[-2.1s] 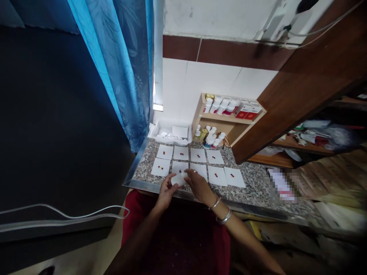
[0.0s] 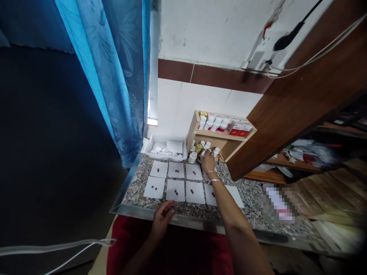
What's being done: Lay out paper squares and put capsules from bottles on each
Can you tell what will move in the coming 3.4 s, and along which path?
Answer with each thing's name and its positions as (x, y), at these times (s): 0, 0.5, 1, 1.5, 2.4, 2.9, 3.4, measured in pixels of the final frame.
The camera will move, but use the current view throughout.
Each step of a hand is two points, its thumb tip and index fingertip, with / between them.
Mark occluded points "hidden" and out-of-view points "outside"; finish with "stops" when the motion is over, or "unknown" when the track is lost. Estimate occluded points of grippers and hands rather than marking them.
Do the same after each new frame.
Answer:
pill bottle with blue label: (204, 152) (203, 194) (181, 226) (177, 226) (170, 234) (163, 231) (157, 241)
white bottle cap: hidden (213, 195) (190, 224) (189, 223) (184, 234) (178, 225) (172, 236)
left hand: (174, 209)/(173, 202) (180, 214)/(176, 201) (176, 218)/(177, 214) (178, 227)/(175, 212) (166, 212)/(171, 223) (158, 217)/(168, 216) (157, 214)/(166, 224)
right hand: (202, 155)/(207, 150) (212, 199)/(215, 188) (187, 228)/(189, 219) (187, 227)/(189, 217) (182, 242)/(179, 225) (174, 233)/(176, 215) (170, 244)/(167, 224)

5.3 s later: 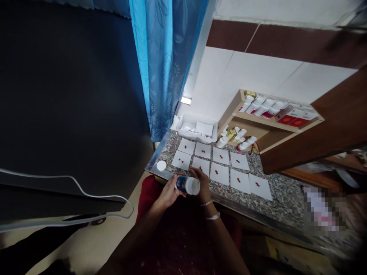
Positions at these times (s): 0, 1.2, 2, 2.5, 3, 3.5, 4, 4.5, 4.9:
pill bottle with blue label: (186, 185) (195, 175) (197, 174) (196, 175) (194, 174) (189, 172) (186, 173) (186, 169) (201, 171)
left hand: (177, 175)/(184, 176) (193, 171)/(192, 163) (194, 173)/(193, 163) (193, 174)/(191, 165) (191, 173)/(189, 165) (183, 171)/(183, 163) (179, 171)/(180, 164) (180, 168)/(179, 160) (198, 173)/(197, 160)
right hand: (191, 170)/(189, 169) (205, 179)/(203, 178) (203, 178)/(202, 176) (206, 178)/(203, 177) (205, 174)/(203, 174) (206, 157)/(205, 158) (189, 147)/(186, 148) (201, 159)/(198, 162) (203, 174)/(199, 175)

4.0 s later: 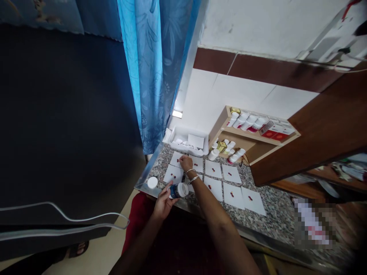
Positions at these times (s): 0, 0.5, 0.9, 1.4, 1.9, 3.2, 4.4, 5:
pill bottle with blue label: (178, 191) (177, 186) (193, 189) (197, 193) (191, 192) (183, 189) (196, 195) (193, 192)
left hand: (170, 189)/(171, 181) (171, 186)/(170, 176) (190, 191)/(189, 177) (194, 195)/(194, 180) (188, 192)/(186, 179) (177, 188)/(176, 178) (192, 193)/(191, 182) (187, 191)/(187, 181)
right hand: (181, 161)/(178, 161) (193, 175)/(190, 178) (196, 191)/(191, 192) (194, 197)/(193, 194) (202, 196)/(198, 195) (196, 165)/(195, 166) (204, 199)/(200, 196) (216, 171)/(215, 171)

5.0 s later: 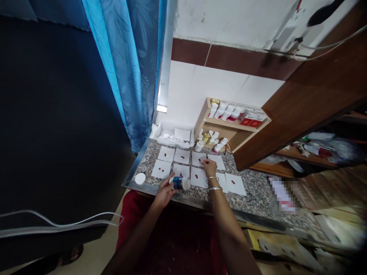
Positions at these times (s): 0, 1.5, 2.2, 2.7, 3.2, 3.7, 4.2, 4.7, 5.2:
pill bottle with blue label: (179, 183) (188, 186) (184, 186) (184, 189) (185, 190) (185, 193) (174, 194) (172, 195) (175, 186)
left hand: (174, 182)/(174, 173) (186, 187)/(185, 174) (179, 186)/(179, 176) (178, 188)/(179, 178) (178, 188)/(179, 179) (177, 190)/(180, 182) (164, 189)/(170, 182) (163, 190)/(169, 183) (169, 185)/(168, 174)
right hand: (202, 161)/(201, 161) (193, 189)/(191, 189) (212, 179)/(211, 179) (217, 163)/(217, 164) (216, 163)/(216, 163) (200, 164)/(199, 164) (162, 170)/(161, 172) (164, 166)/(165, 168) (184, 191)/(183, 187)

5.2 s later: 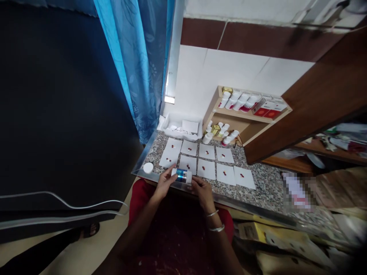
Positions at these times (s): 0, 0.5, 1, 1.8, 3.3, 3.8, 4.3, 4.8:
pill bottle with blue label: (182, 176) (190, 180) (185, 178) (181, 175) (178, 173) (181, 172) (185, 175) (186, 178)
left hand: (176, 175)/(175, 164) (188, 182)/(188, 167) (181, 177)/(180, 167) (174, 174)/(176, 167) (171, 172)/(172, 165) (174, 172)/(175, 165) (181, 173)/(179, 164) (182, 175)/(181, 167)
right hand: (191, 181)/(190, 177) (191, 184)/(191, 182) (195, 180)/(193, 183) (191, 171)/(191, 173) (208, 168)/(208, 170) (208, 168)/(208, 170) (195, 180)/(190, 181) (196, 183)/(191, 184)

